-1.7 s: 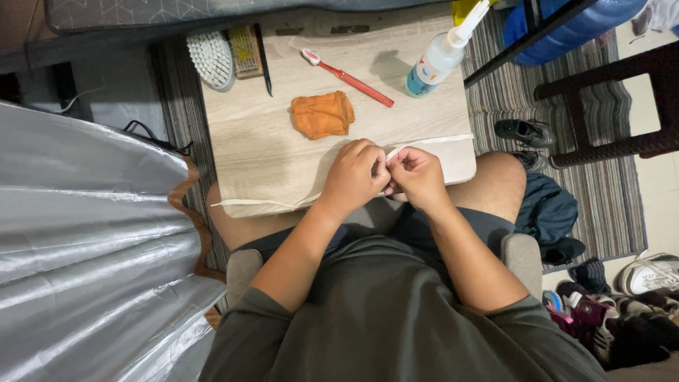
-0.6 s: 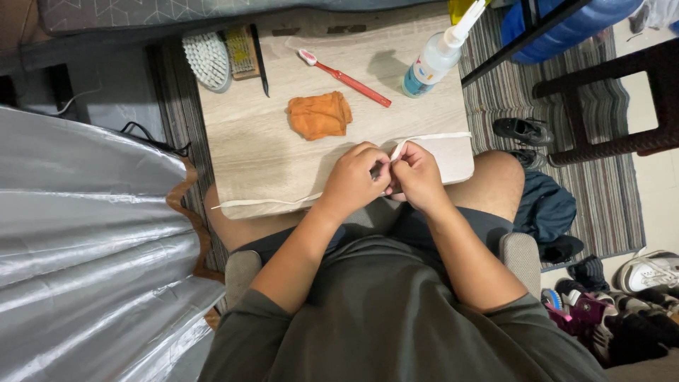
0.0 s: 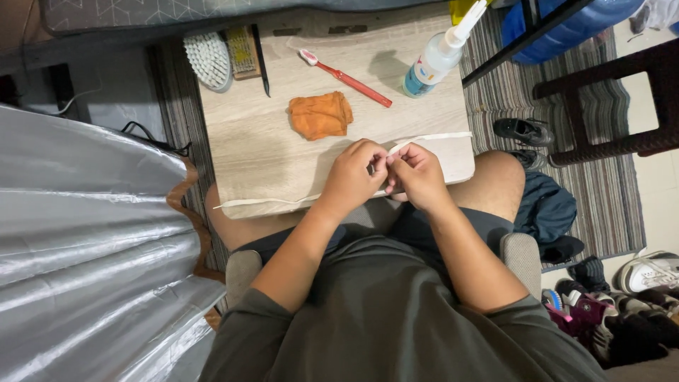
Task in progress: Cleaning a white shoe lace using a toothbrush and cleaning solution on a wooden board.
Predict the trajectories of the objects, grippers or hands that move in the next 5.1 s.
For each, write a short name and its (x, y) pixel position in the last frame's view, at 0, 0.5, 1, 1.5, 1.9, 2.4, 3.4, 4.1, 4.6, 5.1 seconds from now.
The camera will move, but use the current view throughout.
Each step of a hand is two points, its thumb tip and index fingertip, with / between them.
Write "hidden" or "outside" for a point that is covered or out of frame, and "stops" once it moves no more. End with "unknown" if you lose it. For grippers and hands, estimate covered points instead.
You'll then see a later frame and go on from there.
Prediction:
right hand: (391, 159)/(390, 163) (393, 159)/(392, 162) (390, 166)/(391, 159) (391, 162)/(394, 155) (390, 165)/(395, 154) (388, 166)/(394, 152) (388, 166)/(399, 144) (391, 163)/(403, 140) (389, 168)/(397, 146) (392, 168)/(396, 145)

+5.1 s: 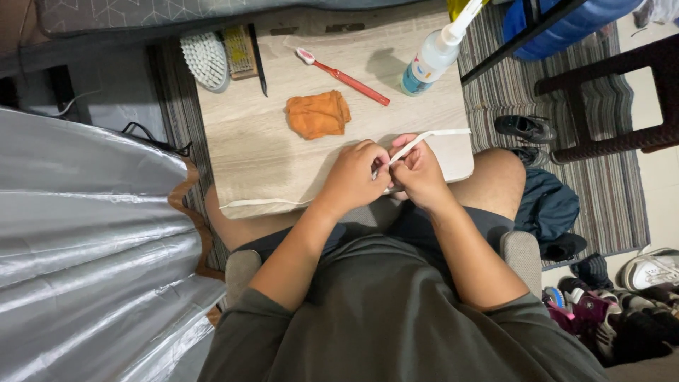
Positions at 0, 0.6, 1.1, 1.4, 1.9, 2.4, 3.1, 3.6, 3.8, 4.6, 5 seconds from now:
white shoelace: (388, 162) (388, 160) (388, 152) (388, 154) (384, 162) (346, 164) (348, 165) (331, 167) (326, 170) (316, 168) (317, 166)
left hand: (385, 169)/(383, 166) (385, 167)/(382, 164) (383, 161)/(383, 154) (385, 165)/(385, 162) (376, 164)/(383, 160) (330, 174)/(336, 177) (339, 170)/(346, 168) (310, 177)/(317, 181) (281, 182)/(290, 189) (249, 188)/(255, 191) (247, 187)/(258, 189)
right hand: (391, 167)/(395, 144) (388, 168)/(390, 151) (390, 156)/(389, 147) (390, 157)/(389, 154) (414, 145)/(412, 141) (454, 130)/(449, 122) (407, 147)/(412, 130) (398, 157)/(392, 159) (402, 152)/(396, 155) (393, 152)/(406, 145) (349, 187)/(354, 161)

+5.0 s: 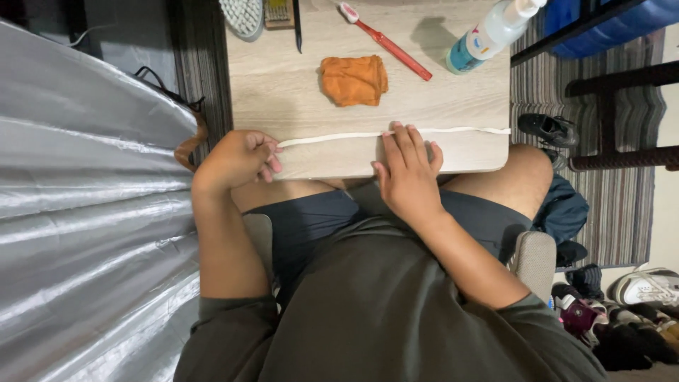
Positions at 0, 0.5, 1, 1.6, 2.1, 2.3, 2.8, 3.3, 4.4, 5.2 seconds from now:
white shoelace: (345, 136) (343, 137) (347, 143) (351, 145) (350, 145) (345, 144) (362, 145) stops
spray bottle of blue cleaning solution: (486, 36) (486, 36) (486, 36) (486, 36) (486, 36) (486, 36) (486, 36) (486, 36) (427, 213) (463, 197)
left hand: (269, 148)/(279, 152) (291, 155)/(302, 153) (290, 149)/(288, 148) (243, 156)/(245, 156) (196, 160)/(208, 161) (179, 155)/(189, 156) (217, 154)/(195, 151) (347, 150)/(347, 141) (342, 153)/(342, 150) (341, 154)/(342, 151)
right hand: (375, 163)/(385, 135) (349, 174)/(350, 145) (349, 177)/(357, 138) (381, 173)/(394, 139) (388, 172)/(400, 138) (400, 170)/(416, 136) (459, 147)/(457, 130) (451, 136)/(466, 115) (421, 181)/(409, 173) (460, 167)/(453, 150)

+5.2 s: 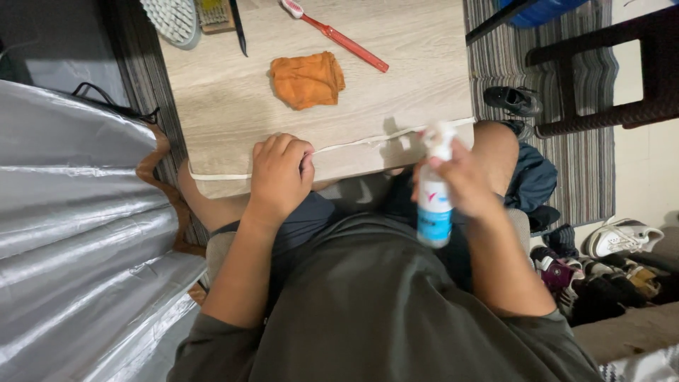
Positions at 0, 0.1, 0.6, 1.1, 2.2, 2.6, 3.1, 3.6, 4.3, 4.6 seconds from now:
white shoelace: (324, 150) (322, 149) (324, 150) (329, 150) (327, 150) (327, 143) (332, 136) (331, 139) (338, 138) (340, 135)
spray bottle of blue cleaning solution: (435, 191) (458, 158) (446, 11) (445, 21) stops
red toothbrush: (335, 35) (335, 35) (335, 35) (335, 35) (374, 175) (391, 153) (338, 164) (399, 144) (410, 143) (389, 155)
left hand: (308, 159)/(308, 156) (310, 159)/(309, 153) (316, 156)/(312, 157) (318, 157)/(314, 160) (321, 154)/(311, 155) (291, 154)/(288, 152) (278, 160)/(277, 166) (273, 161)/(274, 174) (369, 174)/(363, 141) (369, 173)/(364, 140)
right hand: (428, 162)/(420, 143) (460, 132)/(463, 103) outside (333, 97)/(332, 61) (377, 191)/(370, 167) (397, 171)/(393, 152) (351, 192)/(337, 163) (410, 170)/(402, 145) (416, 170)/(410, 142) (399, 182)/(390, 155)

